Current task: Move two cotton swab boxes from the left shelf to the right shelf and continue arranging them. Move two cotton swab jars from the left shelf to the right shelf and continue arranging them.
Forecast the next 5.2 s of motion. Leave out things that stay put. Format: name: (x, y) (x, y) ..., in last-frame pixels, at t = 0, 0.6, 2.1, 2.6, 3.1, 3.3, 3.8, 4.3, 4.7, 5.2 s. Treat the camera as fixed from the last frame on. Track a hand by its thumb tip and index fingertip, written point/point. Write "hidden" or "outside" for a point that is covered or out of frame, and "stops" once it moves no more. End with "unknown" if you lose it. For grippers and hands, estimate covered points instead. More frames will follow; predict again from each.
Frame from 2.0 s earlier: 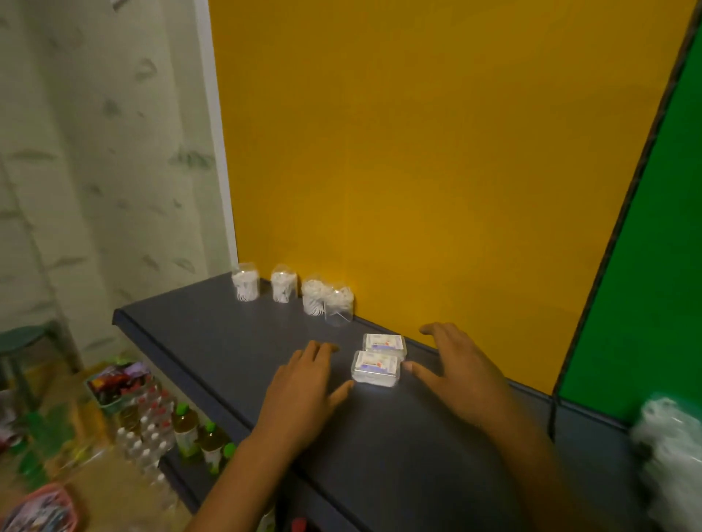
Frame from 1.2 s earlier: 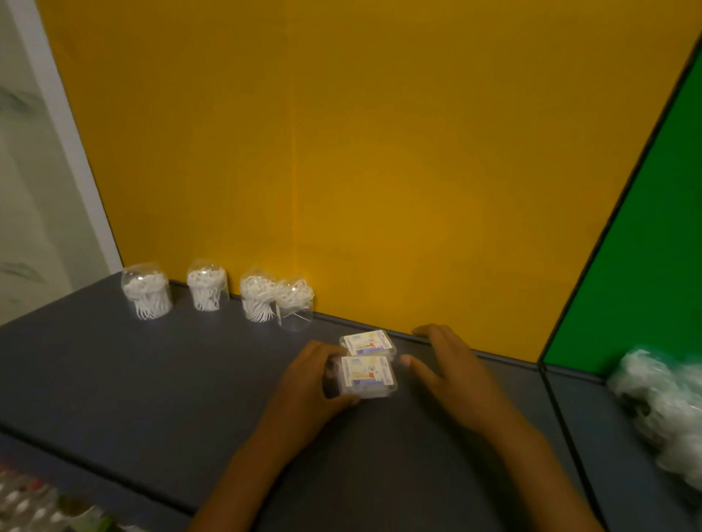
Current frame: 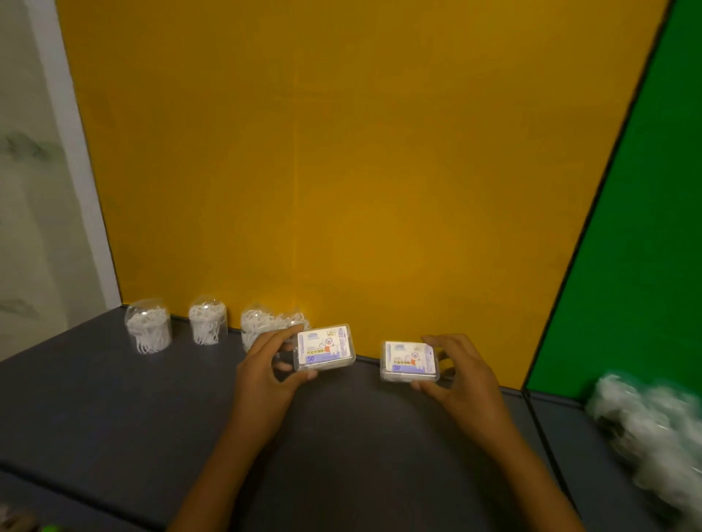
clear flat cotton swab box: (325, 348) (608, 461) outside outside outside outside outside stops
clear flat cotton swab box: (409, 360) outside hidden outside outside outside outside outside outside hidden
left hand: (312, 372)/(300, 325) (600, 515)/(601, 426) outside outside outside outside outside outside outside unknown
right hand: (414, 385)/(420, 339) outside unknown

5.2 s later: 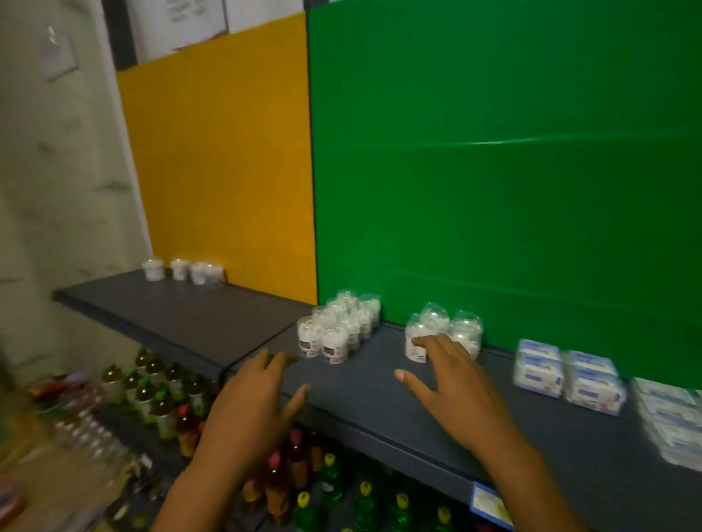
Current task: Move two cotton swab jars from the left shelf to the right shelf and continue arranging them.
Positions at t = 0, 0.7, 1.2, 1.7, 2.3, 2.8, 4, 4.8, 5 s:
domed swab jar with yellow-marked label: (154, 269) (154, 269) (154, 269) (154, 269) (154, 269) (154, 269) (153, 268) (145, 255) (143, 251)
left hand: (311, 382)/(301, 353) (39, 396)/(26, 371) (82, 332)/(69, 319) (24, 317)/(13, 303) outside (51, 261)/(54, 253) (137, 265)/(147, 255) (129, 249)/(138, 244) (127, 246)/(137, 241)
right hand: (397, 367)/(410, 338) (141, 351)/(161, 320) (150, 305)/(163, 287) (88, 296)/(104, 276) (60, 279)/(81, 263) (105, 264)/(121, 249) (158, 250)/(168, 242) (155, 267)/(171, 256) (145, 255)/(165, 248)

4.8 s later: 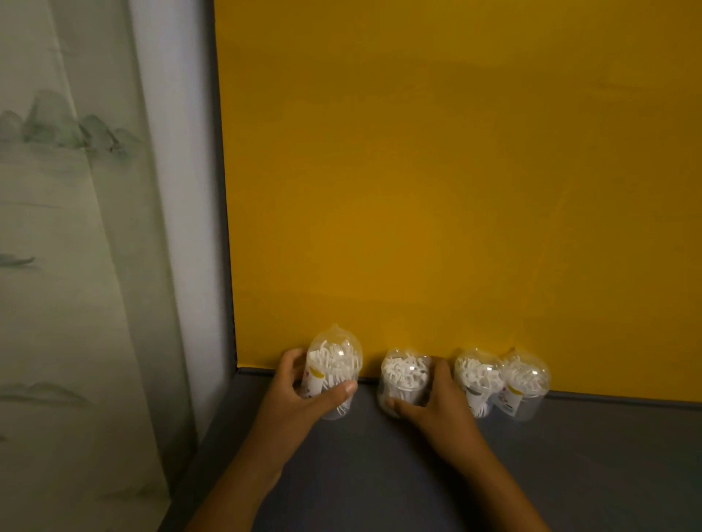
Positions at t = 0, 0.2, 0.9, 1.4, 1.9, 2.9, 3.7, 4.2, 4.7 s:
domed swab jar with yellow-marked label: (332, 371) (333, 365) (632, 470) outside outside outside outside outside outside
domed swab jar with yellow-marked label: (404, 381) (428, 370) outside outside outside outside outside outside outside
left hand: (355, 385)/(326, 348) (371, 381)/(323, 340) outside/(609, 425) outside outside outside outside outside outside
right hand: (386, 399)/(416, 360) (411, 390)/(440, 352) outside outside unknown

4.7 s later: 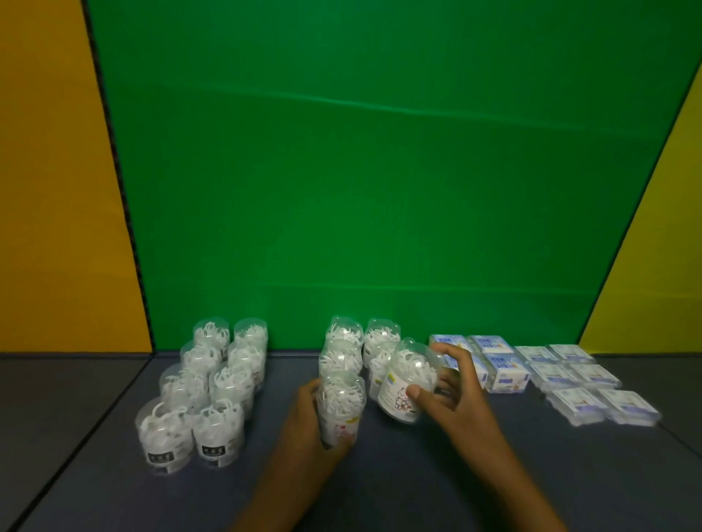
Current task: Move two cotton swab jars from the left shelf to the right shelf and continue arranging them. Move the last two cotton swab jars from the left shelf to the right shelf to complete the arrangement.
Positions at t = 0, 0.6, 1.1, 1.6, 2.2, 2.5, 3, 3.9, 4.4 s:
domed swab jar with yellow-marked label: (408, 382) (402, 406) (393, 409) stops
left hand: (357, 436)/(327, 376) (342, 425)/(316, 362) (275, 418)/(256, 359) outside outside outside outside outside outside
right hand: (410, 394)/(428, 350) (404, 423)/(408, 373) (358, 386)/(369, 340) outside/(51, 391) outside outside outside outside outside

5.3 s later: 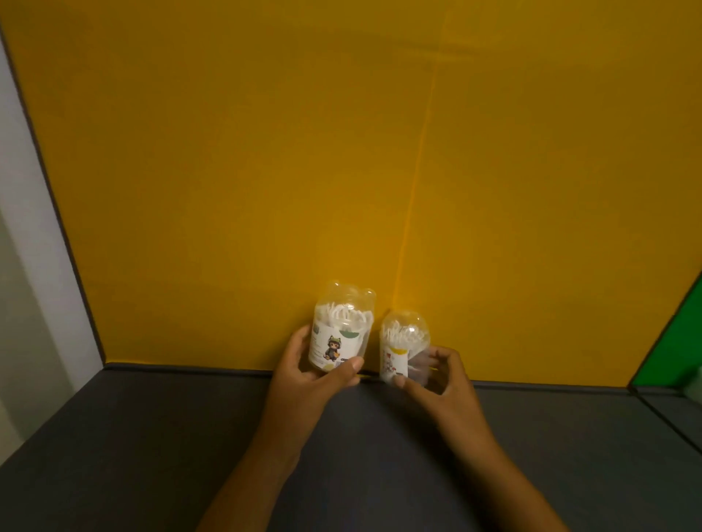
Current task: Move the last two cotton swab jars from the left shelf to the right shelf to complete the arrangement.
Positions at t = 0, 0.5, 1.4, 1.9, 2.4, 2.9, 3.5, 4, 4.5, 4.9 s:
swab jar with green cartoon label: (341, 328) (442, 365) outside outside outside outside outside outside stops
domed swab jar with yellow-marked label: (405, 348) (552, 378) outside outside outside outside outside outside outside outside
left hand: (359, 365)/(330, 320) (495, 429)/(451, 367) outside outside outside outside outside outside outside outside
right hand: (393, 382)/(419, 350) (600, 444)/(560, 403) unknown

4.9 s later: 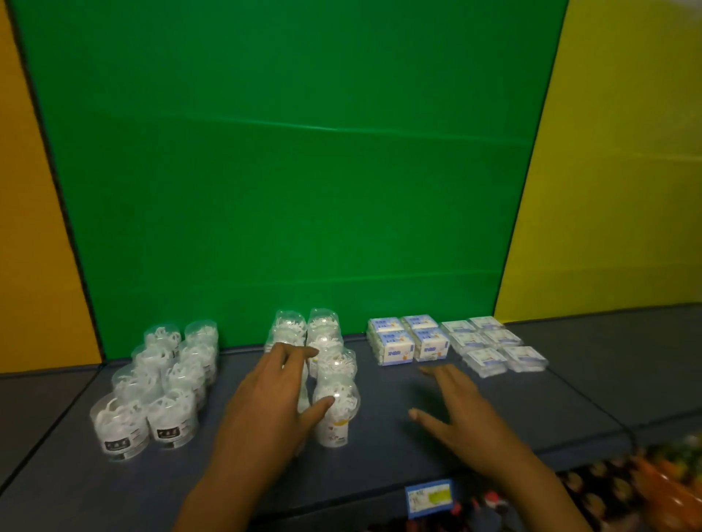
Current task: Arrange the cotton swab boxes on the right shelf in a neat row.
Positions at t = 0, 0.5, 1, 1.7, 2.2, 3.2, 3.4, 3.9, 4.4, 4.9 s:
left hand: (338, 396)/(321, 343) (454, 391)/(441, 348) (545, 393)/(517, 355) (500, 362)/(461, 328) (507, 357)/(485, 320) (503, 363)/(475, 333) (502, 362)/(471, 332) (483, 348)/(470, 331) (412, 353)/(384, 318) (392, 355)/(372, 321)
right hand: (409, 407)/(418, 362) (527, 403)/(535, 366) (594, 394)/(587, 358) (536, 358)/(526, 328) (535, 361)/(507, 319) (531, 363)/(510, 323) (531, 363)/(508, 323) (514, 339)/(506, 308) (435, 344)/(425, 310) (423, 346)/(417, 315)

